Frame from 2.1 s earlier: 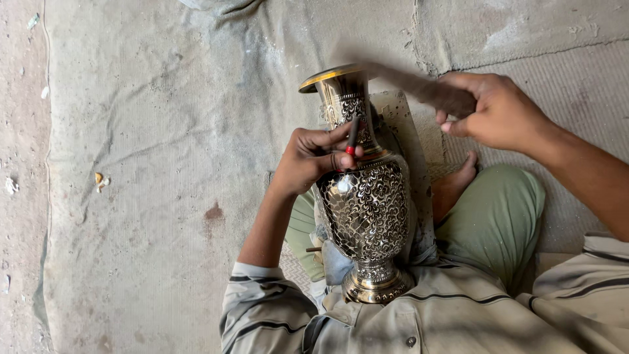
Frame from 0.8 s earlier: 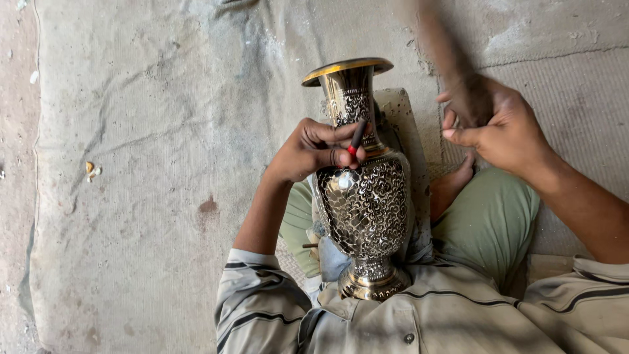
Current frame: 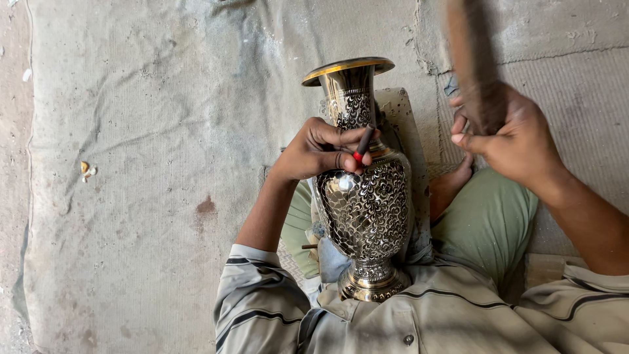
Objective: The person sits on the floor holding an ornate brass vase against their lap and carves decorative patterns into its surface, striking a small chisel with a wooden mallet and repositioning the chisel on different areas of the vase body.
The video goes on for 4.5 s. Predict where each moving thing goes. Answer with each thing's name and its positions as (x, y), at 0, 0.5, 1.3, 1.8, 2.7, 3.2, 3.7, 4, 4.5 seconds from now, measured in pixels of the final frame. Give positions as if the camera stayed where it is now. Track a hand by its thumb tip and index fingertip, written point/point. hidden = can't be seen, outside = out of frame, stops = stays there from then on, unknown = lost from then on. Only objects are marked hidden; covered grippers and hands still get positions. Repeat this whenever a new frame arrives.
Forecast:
small chisel with red band: (359, 153) (361, 153) (364, 148) (352, 145) (345, 147) stops
flat wooden mallet: (476, 69) (424, 124) (425, 111) (438, 104) (427, 79) (405, 108) (401, 106) (414, 79) (433, 59)
left hand: (354, 163)/(367, 134) (357, 162)/(373, 134) (356, 157)/(372, 127) (350, 156)/(361, 121) (341, 156)/(356, 125) stops
right hand: (460, 137)/(458, 118) (456, 136)/(456, 113) (474, 136)/(456, 113) (454, 127)/(445, 97) (453, 123)/(435, 88) (448, 128)/(436, 103) (438, 122)/(430, 95) (439, 120)/(431, 89) (434, 122)/(428, 87)

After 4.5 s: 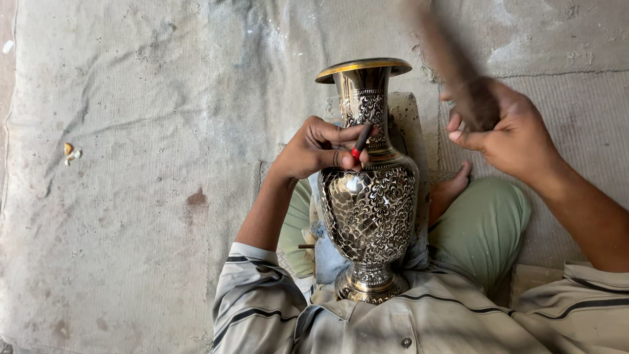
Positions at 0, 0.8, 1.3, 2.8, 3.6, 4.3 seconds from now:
small chisel with red band: (357, 151) (354, 156) (354, 155) (380, 246) (374, 260) (370, 260)
flat wooden mallet: (456, 71) (436, 96) (475, 62) (459, 216) (466, 252) (432, 264)
left hand: (353, 161)/(370, 129) (349, 165)/(366, 135) (349, 163)/(366, 135) (379, 252)/(394, 221) (350, 255)/(396, 256) (348, 252)/(395, 256)
right hand: (451, 134)/(448, 98) (473, 133)/(462, 100) (453, 131)/(454, 98) (448, 257)/(469, 237) (469, 278)/(482, 262) (468, 285)/(472, 276)

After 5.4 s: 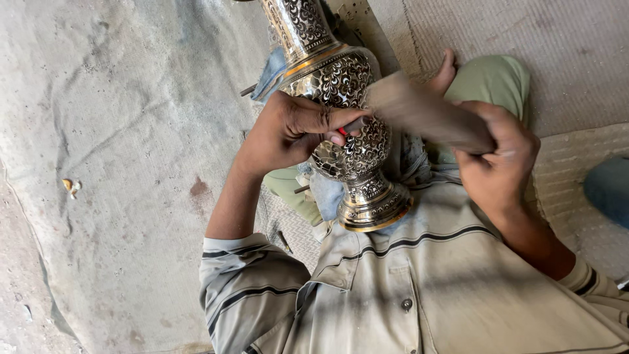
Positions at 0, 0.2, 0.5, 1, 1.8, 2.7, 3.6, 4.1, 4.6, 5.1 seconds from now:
small chisel with red band: (343, 130) (344, 130) (345, 130) (349, 126) (361, 130) (375, 116) (378, 112) (376, 110) stops
flat wooden mallet: (435, 117) (434, 119) (477, 109) (447, 108) (434, 122) (573, 45) (427, 91) (445, 73) (526, 20) (430, 88)
left hand: (317, 137)/(356, 120) (318, 137)/(354, 121) (321, 138)/(356, 124) (324, 134)/(366, 108) (332, 136)/(384, 114) (346, 131)/(394, 88) (350, 123)/(399, 80) (345, 123)/(395, 87) (341, 125)/(386, 97) (342, 123)/(390, 95)
right hand: (457, 131)/(464, 115) (456, 128)/(463, 114) (462, 133)/(460, 119) (467, 132)/(472, 109) (464, 121)/(477, 108) (483, 97)/(499, 78) (481, 80)/(478, 73) (477, 87)/(487, 81) (468, 87)/(480, 77) (471, 90)/(475, 73)

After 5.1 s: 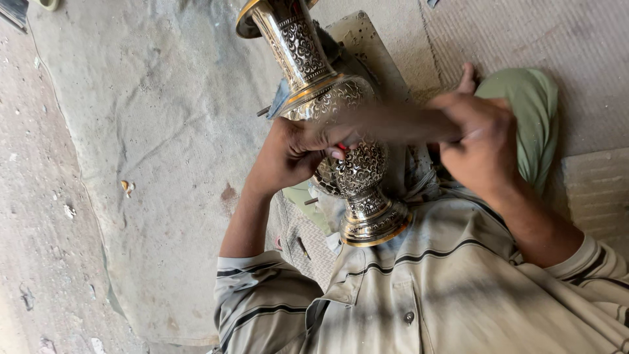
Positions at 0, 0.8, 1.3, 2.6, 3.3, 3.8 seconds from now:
small chisel with red band: (341, 147) (294, 147) (313, 142) (317, 136) stops
flat wooden mallet: (398, 124) (389, 104) (368, 65) (356, 50) (353, 49) (328, 33)
left hand: (319, 155)/(352, 135) (307, 153)/(278, 122) (317, 149)/(294, 120) (321, 138)/(307, 119) (324, 140)/(310, 124) (322, 140)/(305, 115)
right hand: (438, 126)/(435, 113) (422, 130)/(428, 99) (410, 61)/(381, 33) (390, 26)/(350, 21) (406, 26)/(365, 27) (393, 27)/(366, 1)

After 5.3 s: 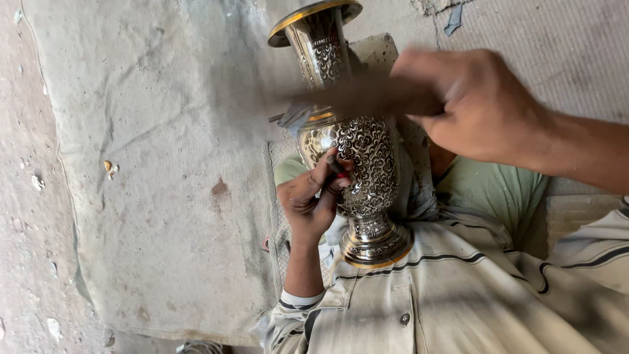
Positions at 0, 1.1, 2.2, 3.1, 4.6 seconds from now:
small chisel with red band: (340, 172) (324, 167) (315, 167) (311, 167) (297, 166)
flat wooden mallet: (378, 96) (339, 98) (350, 95) (319, 100) (274, 109)
left hand: (339, 177)/(333, 153) (325, 172)/(305, 148) (323, 167)/(307, 155) (321, 169)/(297, 148) (307, 167)/(276, 154)
right hand: (432, 111)/(411, 97) (388, 84)/(349, 69) (385, 76)/(359, 70) (376, 88)/(341, 71) (328, 87)/(284, 84)

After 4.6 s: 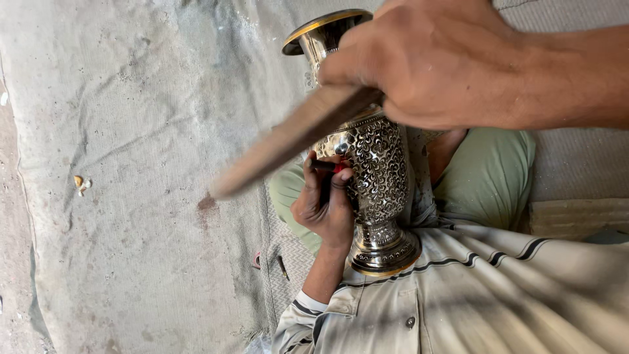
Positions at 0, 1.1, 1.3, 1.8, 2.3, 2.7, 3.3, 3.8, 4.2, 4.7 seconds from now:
small chisel with red band: (336, 167) (339, 169) (338, 170) (336, 170) (328, 170) (334, 169) (364, 158) (386, 156) (344, 150) (313, 115)
flat wooden mallet: (334, 106) (360, 85) (367, 92) (341, 91) (285, 55) (341, 97) (420, 105) (446, 94) (427, 99) (414, 111)
left hand: (343, 168)/(318, 154) (348, 170)/(318, 150) (347, 172)/(318, 152) (343, 170)/(323, 151) (338, 170)/(310, 151) (342, 170)/(325, 156) (366, 166)/(354, 132) (379, 163)/(389, 131) (346, 154)/(332, 125) (306, 108)/(294, 89)
right hand: (390, 86)/(346, 83) (424, 76)/(365, 61) (424, 75)/(369, 67) (426, 76)/(396, 79) (373, 77)/(338, 60) (391, 72)/(366, 76) (467, 130)/(457, 102) (463, 111)/(460, 81) (468, 126)/(465, 98) (412, 182)/(418, 149)

